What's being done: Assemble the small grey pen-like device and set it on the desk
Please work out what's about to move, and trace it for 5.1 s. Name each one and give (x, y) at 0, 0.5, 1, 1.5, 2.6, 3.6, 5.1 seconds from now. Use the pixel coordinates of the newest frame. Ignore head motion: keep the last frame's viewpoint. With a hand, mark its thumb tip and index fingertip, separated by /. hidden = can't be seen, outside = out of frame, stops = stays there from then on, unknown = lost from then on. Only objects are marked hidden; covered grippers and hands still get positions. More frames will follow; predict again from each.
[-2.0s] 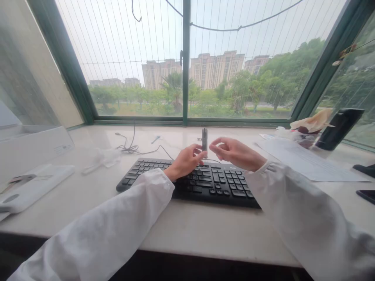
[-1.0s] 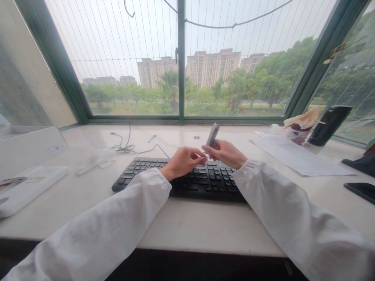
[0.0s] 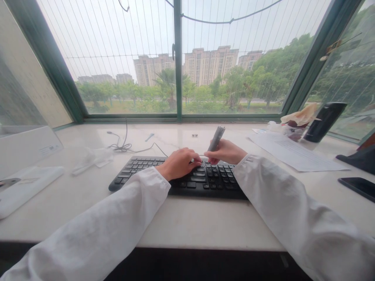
grey pen-like tool: (215, 141) (216, 142) (213, 142) (208, 143) (213, 142) (204, 142) (207, 140)

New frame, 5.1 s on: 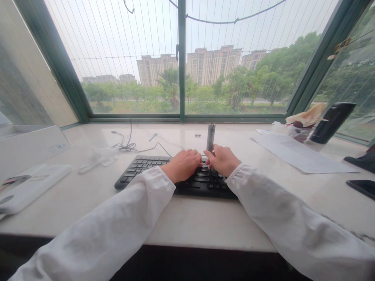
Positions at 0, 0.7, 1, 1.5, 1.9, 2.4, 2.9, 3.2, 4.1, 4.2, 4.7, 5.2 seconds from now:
grey pen-like tool: (210, 140) (209, 139) (204, 141) (202, 140) (201, 141) (202, 140) (203, 140) (207, 140) (209, 141) (210, 141) (211, 141) (220, 139)
left hand: (201, 164)/(198, 163) (203, 164)/(198, 163) (196, 161)/(198, 162) (196, 161)/(198, 161) (195, 161)/(198, 162) (194, 162)/(197, 162) (194, 162)/(198, 163) (194, 162)/(199, 163) (194, 163)/(199, 164) (194, 163)/(199, 164) (194, 163)/(199, 164) (203, 165)/(198, 164)

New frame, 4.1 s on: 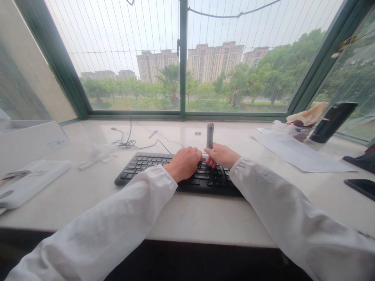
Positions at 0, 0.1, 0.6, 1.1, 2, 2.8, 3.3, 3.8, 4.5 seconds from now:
grey pen-like tool: (210, 139) (210, 139) (211, 139) (220, 137) (217, 139) (217, 139) (215, 141) (214, 140) (209, 139)
left hand: (194, 160)/(199, 161) (194, 160)/(199, 161) (194, 160)/(199, 162) (203, 163)/(198, 161) (199, 161)/(196, 161) (199, 161)/(196, 161) (199, 162)/(196, 161) stops

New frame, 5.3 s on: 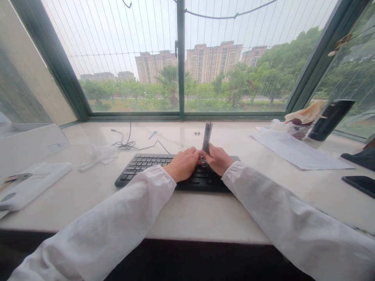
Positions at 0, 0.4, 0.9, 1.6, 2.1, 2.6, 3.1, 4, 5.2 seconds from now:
grey pen-like tool: (206, 139) (207, 138) (207, 139) (205, 139) (204, 138) (205, 135) (210, 134) (216, 139) (216, 140)
right hand: (202, 151)/(202, 151) (202, 150)/(203, 152) (201, 151)/(203, 152) (200, 150)/(203, 151) (200, 150)/(203, 151) (203, 144)/(203, 147) (203, 147)/(207, 148) (202, 154)/(206, 153) (202, 150)/(210, 155)

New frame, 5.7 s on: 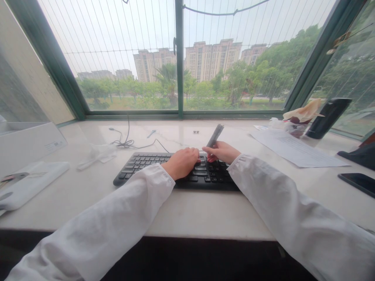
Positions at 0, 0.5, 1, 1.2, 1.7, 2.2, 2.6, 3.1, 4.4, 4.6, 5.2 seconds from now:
right hand: (200, 149)/(207, 153) (201, 151)/(206, 153) (203, 154)/(207, 157) (204, 153)/(206, 157) (198, 154)/(205, 160) (199, 152)/(203, 159) (199, 151)/(201, 158) (200, 151)/(203, 159) stops

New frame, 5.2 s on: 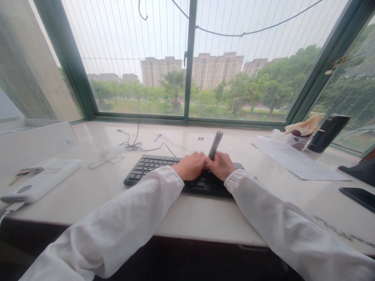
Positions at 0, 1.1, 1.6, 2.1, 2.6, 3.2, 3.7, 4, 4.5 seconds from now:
grey pen-like tool: (215, 146) (233, 135) (228, 154) (232, 149) (227, 146) stops
small black keycap: hidden (203, 152) (203, 153) (203, 155) (200, 155) (201, 138) stops
left hand: (207, 166)/(204, 165) (203, 155)/(207, 152) (204, 156)/(206, 154) (203, 158)/(202, 155) (201, 159)/(199, 156) (201, 141)/(200, 138) stops
right hand: (206, 157)/(211, 164) (216, 144)/(215, 149) (214, 147)/(217, 149) (217, 143)/(218, 156) (226, 147)/(228, 145) stops

